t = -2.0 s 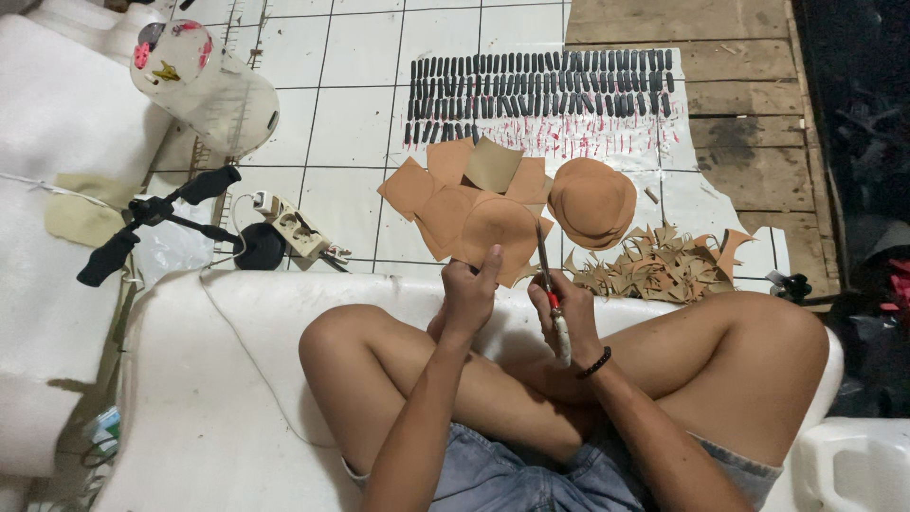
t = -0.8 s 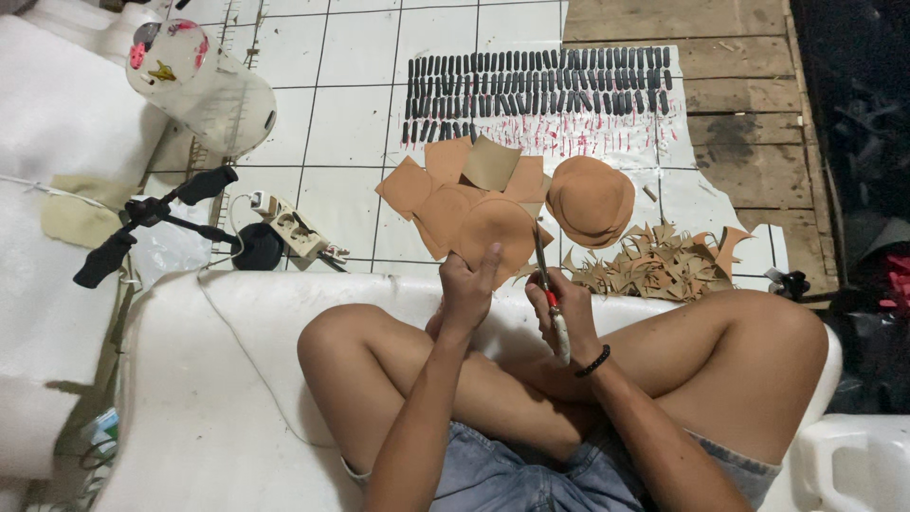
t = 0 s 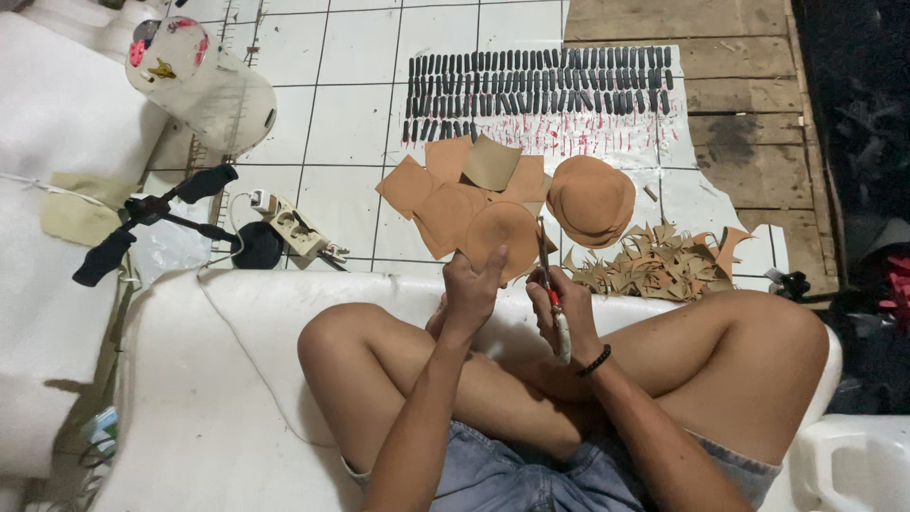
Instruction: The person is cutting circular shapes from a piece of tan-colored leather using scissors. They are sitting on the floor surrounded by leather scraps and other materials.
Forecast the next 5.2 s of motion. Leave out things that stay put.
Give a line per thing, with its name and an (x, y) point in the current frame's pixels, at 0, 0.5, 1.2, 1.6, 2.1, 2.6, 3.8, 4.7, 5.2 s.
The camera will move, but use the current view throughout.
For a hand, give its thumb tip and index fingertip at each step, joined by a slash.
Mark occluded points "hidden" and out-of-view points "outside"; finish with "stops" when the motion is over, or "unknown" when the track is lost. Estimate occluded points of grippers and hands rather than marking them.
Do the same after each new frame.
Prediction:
red-handled scissors: (553, 297) (550, 297) (555, 296) (554, 297) (553, 298) (551, 301) (580, 282) (543, 306) (555, 296)
tan leather circle cutout: (502, 238) (498, 236) (502, 239) (500, 239) (494, 238) (488, 238) (528, 248) (485, 235) (505, 244)
left hand: (502, 244)/(496, 263) (498, 238)/(490, 255) (502, 235)/(490, 251) (497, 236)/(487, 245) (493, 237)/(483, 241) (487, 237)/(477, 236) (571, 322)/(558, 276) (503, 245)/(490, 226) (521, 256)/(508, 231)
right hand: (532, 284)/(528, 287) (532, 283)/(531, 287) (534, 283)/(534, 289) (534, 285)/(533, 288) (534, 288)/(534, 291) (534, 292)/(534, 295) (562, 262)/(563, 278) (524, 292)/(508, 308) (536, 274)/(526, 300)

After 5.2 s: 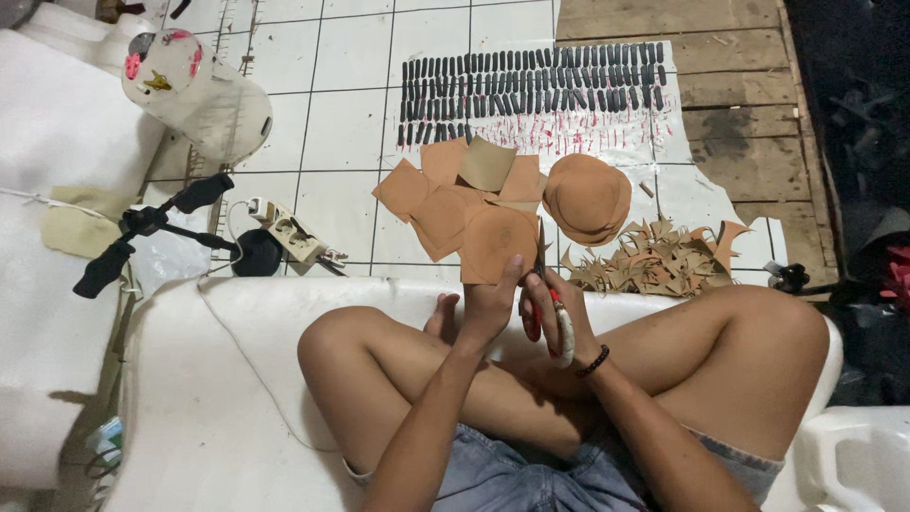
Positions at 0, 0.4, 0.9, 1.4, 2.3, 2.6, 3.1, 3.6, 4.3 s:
left hand: (515, 257)/(502, 232) (515, 259)/(499, 235) (516, 258)/(501, 236) (514, 257)/(496, 230) (514, 258)/(490, 236) (515, 261)/(491, 236) (512, 257)/(490, 234) (504, 255)/(483, 233) (518, 261)/(502, 235)

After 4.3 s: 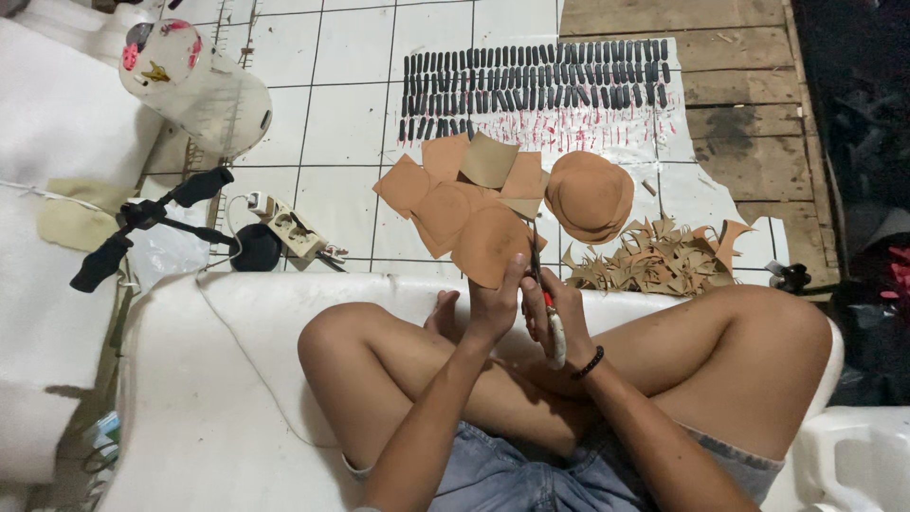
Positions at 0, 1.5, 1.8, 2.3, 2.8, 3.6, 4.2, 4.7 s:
red-handled scissors: (546, 299) (550, 299) (550, 298) (557, 295) (569, 279) (545, 299) (553, 296) (552, 298)
tan leather circle cutout: (492, 245) (491, 240) (491, 240) (485, 239) (524, 249) (496, 236) (503, 244) (497, 239)
left hand: (520, 260)/(504, 233) (514, 252)/(510, 243) (513, 248)/(510, 250) (502, 251)/(500, 246) (549, 282)/(540, 265) (506, 247)/(502, 232) (520, 252)/(517, 245) (512, 248)/(508, 239)
right hand: (527, 278)/(520, 301) (531, 280)/(527, 293) (529, 281)/(530, 296) (538, 275)/(531, 290) (552, 264)/(551, 277) (526, 282)/(513, 294) (536, 278)/(521, 294) (532, 278)/(527, 295)

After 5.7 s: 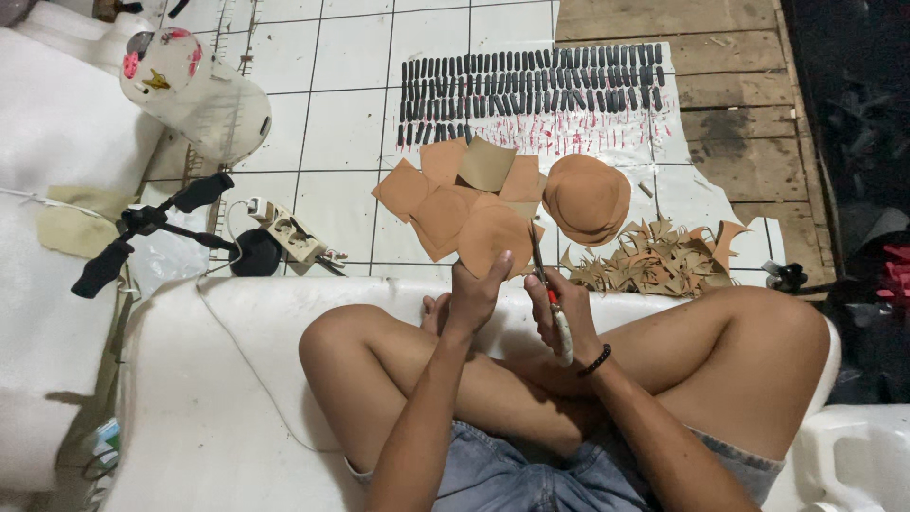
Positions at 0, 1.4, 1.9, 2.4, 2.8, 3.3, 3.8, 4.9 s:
tan leather circle cutout: (495, 240) (490, 241) (486, 240) (501, 250) (512, 248) (503, 242) (506, 244) (498, 241)
left hand: (514, 248)/(504, 255) (512, 255)/(501, 245) (503, 253)/(492, 237) (515, 260)/(506, 256) (526, 253)/(525, 269) (510, 247)/(511, 257) (514, 252)/(508, 244) (509, 248)/(504, 238)
right hand: (531, 277)/(528, 294) (529, 281)/(526, 298) (527, 283)/(529, 300) (540, 270)/(532, 284) (542, 272)/(542, 282) (534, 274)/(518, 296) stops

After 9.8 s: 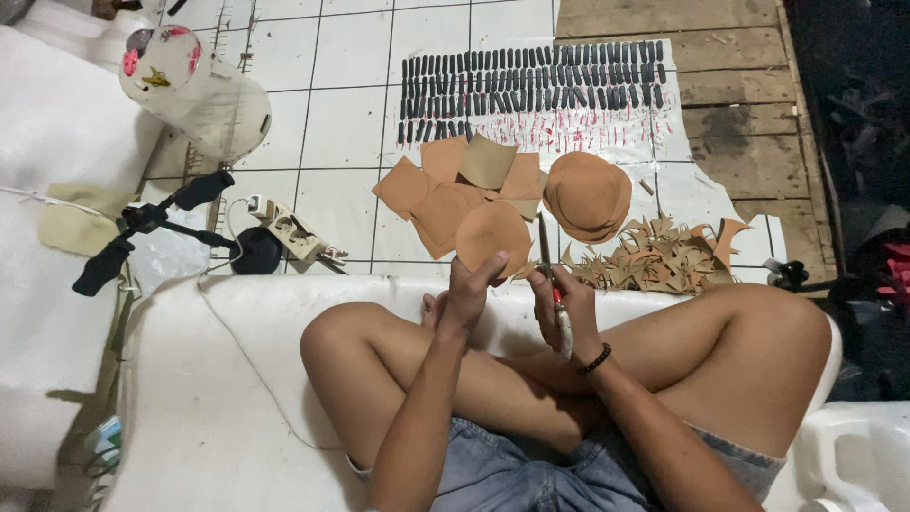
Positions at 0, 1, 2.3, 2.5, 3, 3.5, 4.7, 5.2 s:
red-handled scissors: (555, 293) (622, 261) (719, 262) (728, 262) (709, 260) (652, 254) (585, 263) (582, 273)
tan leather circle cutout: (492, 239) (602, 184) stops
leather trimmings: (520, 272) (519, 262) (637, 267) (628, 269) (628, 269) hidden hidden hidden
tan leather square: (439, 215) (439, 215) (439, 215) (439, 215) (439, 215) (450, 217) (500, 254) (519, 273)
left hand: (510, 248)/(503, 246) (518, 264)/(512, 237) (611, 267)/(627, 246) (613, 307)/(604, 286) (563, 261)/(567, 245) (450, 228)/(423, 195) (507, 271)/(490, 257) (517, 270)/(513, 282)
right hand: (536, 273)/(533, 285) (610, 237)/(606, 254) (730, 230)/(718, 236) (739, 232)/(730, 240) (719, 232)/(710, 237) (653, 229)/(647, 236) (569, 251)/(560, 246) (553, 273)/(560, 250)

